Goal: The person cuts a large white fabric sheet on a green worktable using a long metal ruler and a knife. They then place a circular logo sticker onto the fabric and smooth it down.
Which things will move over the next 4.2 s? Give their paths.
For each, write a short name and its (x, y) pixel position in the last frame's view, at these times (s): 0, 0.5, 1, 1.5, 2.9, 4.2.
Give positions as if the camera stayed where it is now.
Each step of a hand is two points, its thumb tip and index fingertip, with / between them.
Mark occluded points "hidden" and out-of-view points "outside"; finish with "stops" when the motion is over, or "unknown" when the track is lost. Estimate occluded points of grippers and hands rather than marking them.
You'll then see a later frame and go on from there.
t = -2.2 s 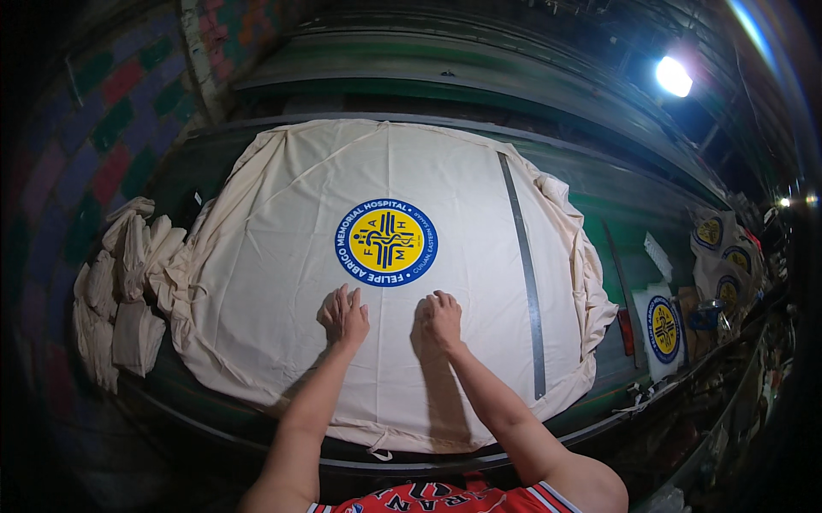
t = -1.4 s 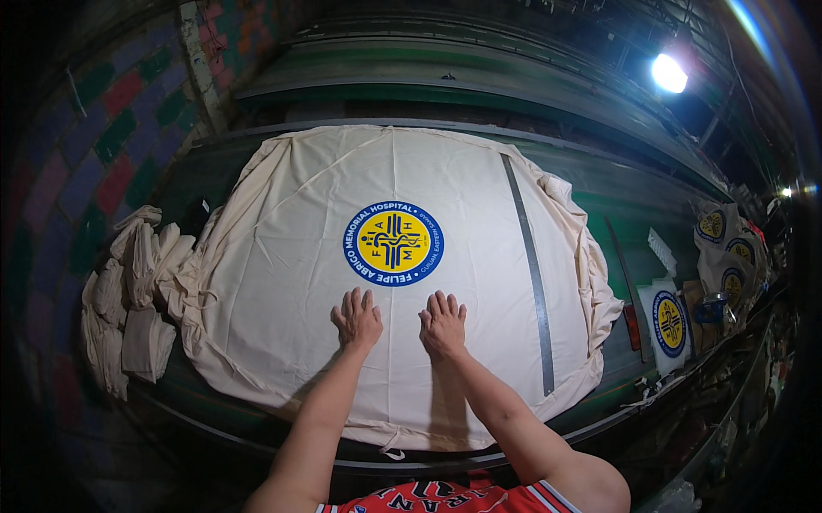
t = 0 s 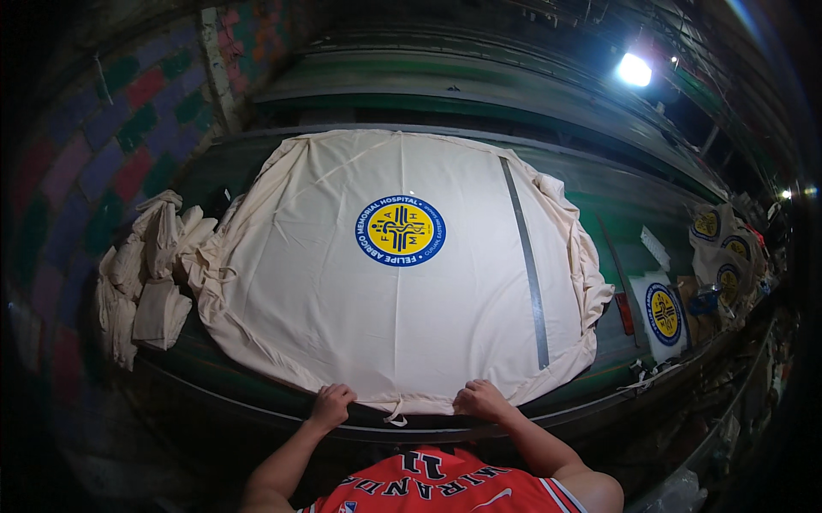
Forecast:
left hand: (346, 403)/(355, 399) (320, 406)/(327, 399) (299, 404)/(305, 399) (302, 403)/(304, 400) (324, 404)/(332, 398) (327, 419)/(338, 399)
right hand: (460, 407)/(460, 400) (463, 407)/(461, 403) (500, 409)/(496, 403) (504, 420)/(499, 414) (477, 407)/(480, 404) (401, 427)/(397, 411)

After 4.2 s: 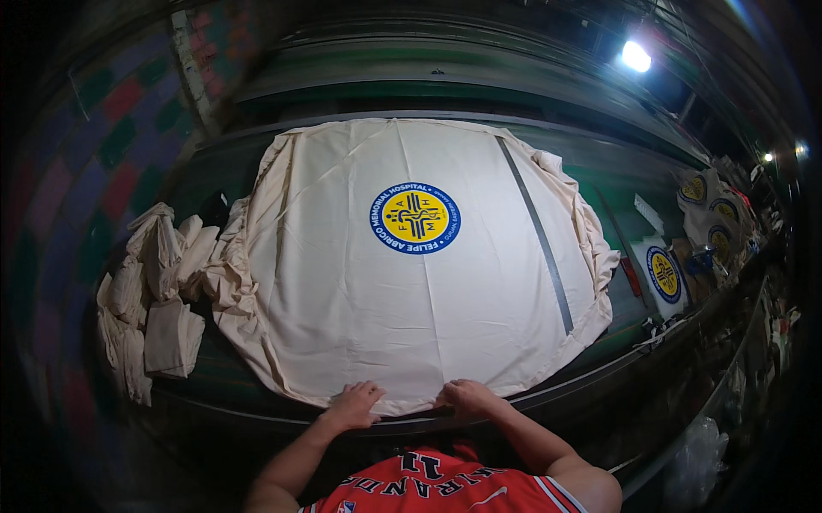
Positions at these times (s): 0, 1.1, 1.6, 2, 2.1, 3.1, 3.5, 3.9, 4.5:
large white fabric sheet: (417, 248) (424, 248) (425, 247) (429, 249) (429, 249) (438, 253) (439, 255) (432, 253) (423, 249)
left hand: (375, 417)/(382, 395) (425, 380)/(428, 370) (414, 391)/(418, 382) (429, 404)/(427, 398) (422, 412)/(420, 406) (384, 508)/(405, 490) (402, 472)/(401, 460) (392, 389)/(384, 369) (367, 393)/(371, 388)
right hand: (450, 411)/(442, 396) (465, 341)/(469, 332) (464, 356)/(465, 349) (451, 403)/(443, 393) (456, 404)/(452, 395) (487, 352)/(489, 353) (493, 358)/(491, 356) (486, 379)/(485, 358) (477, 371)/(476, 369)

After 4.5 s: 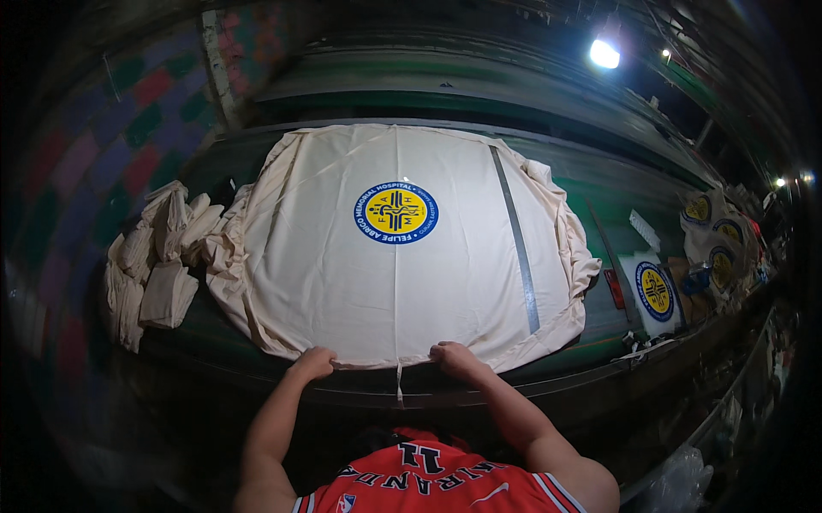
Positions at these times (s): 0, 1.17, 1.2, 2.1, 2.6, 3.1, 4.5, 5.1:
large white fabric sheet: (396, 239) (403, 242) (406, 243) (442, 242) (442, 242) (413, 243) (395, 244) (397, 248)
metal ruler: (611, 259) (611, 259) (611, 259) (611, 259) (612, 263) (562, 267) (403, 327) (403, 339)
left hand: (327, 365)/(332, 362) (388, 417)/(382, 403) (391, 417)/(382, 404) (572, 374)/(567, 370) (552, 376)/(548, 372) (444, 379)/(439, 376) (388, 396)/(390, 392) (388, 396)/(386, 396)
right hand: (434, 360)/(434, 359) (537, 324)/(541, 320) (542, 326)/(546, 322) (618, 319)/(624, 309) (613, 281)/(612, 293) (557, 309)/(551, 316) (408, 401)/(408, 388) (406, 425)/(417, 409)

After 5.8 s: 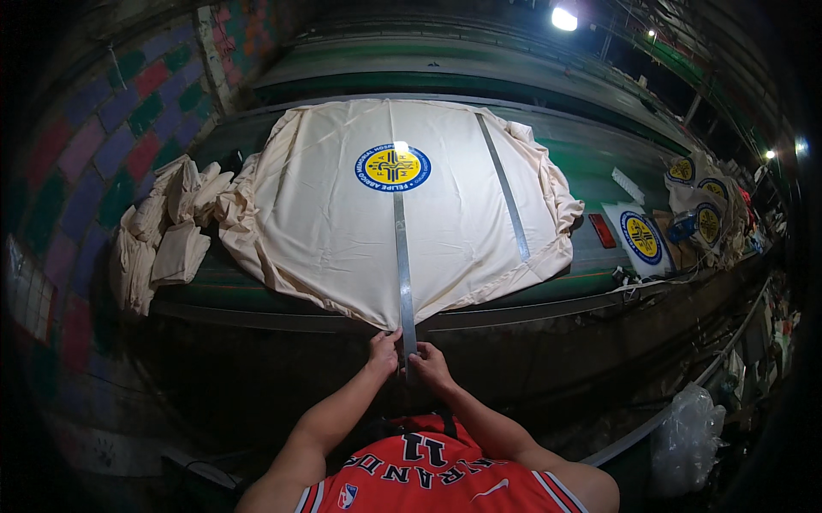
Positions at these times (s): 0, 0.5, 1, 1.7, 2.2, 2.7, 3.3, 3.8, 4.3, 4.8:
left hand: (400, 328)/(397, 328) (400, 330)/(397, 327) (400, 335)/(395, 328) (400, 336)/(397, 329) (400, 336)/(397, 329) (402, 333)/(397, 331) (404, 329)/(398, 333) (404, 335)/(401, 338) (405, 342)/(401, 342) (405, 345)/(401, 343)
right hand: (410, 354)/(411, 345) (410, 355)/(409, 348) (409, 354)/(409, 348) (410, 359)/(410, 354) (410, 361)/(409, 356) (411, 362)/(410, 356) (414, 357)/(416, 361) (430, 261)/(433, 264) (423, 225)/(421, 218) (416, 216)/(415, 202)

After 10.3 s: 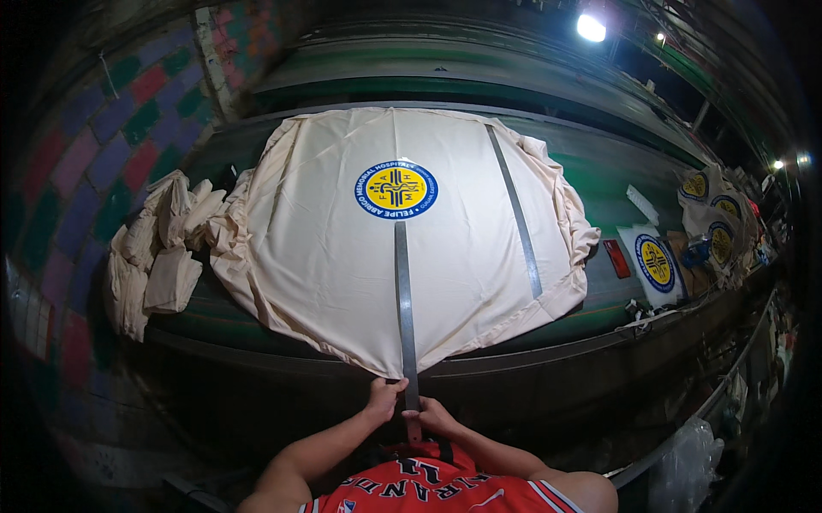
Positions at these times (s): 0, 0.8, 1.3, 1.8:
metal ruler: (407, 327) (489, 322) (513, 317) (590, 300)
left hand: (407, 380)/(405, 374) (410, 398)/(409, 395) (452, 383)/(451, 384) (527, 371)/(525, 373)
right hand: (404, 414)/(408, 408) (462, 401)/(461, 399) (493, 386)/(493, 387) (572, 354)/(570, 359)

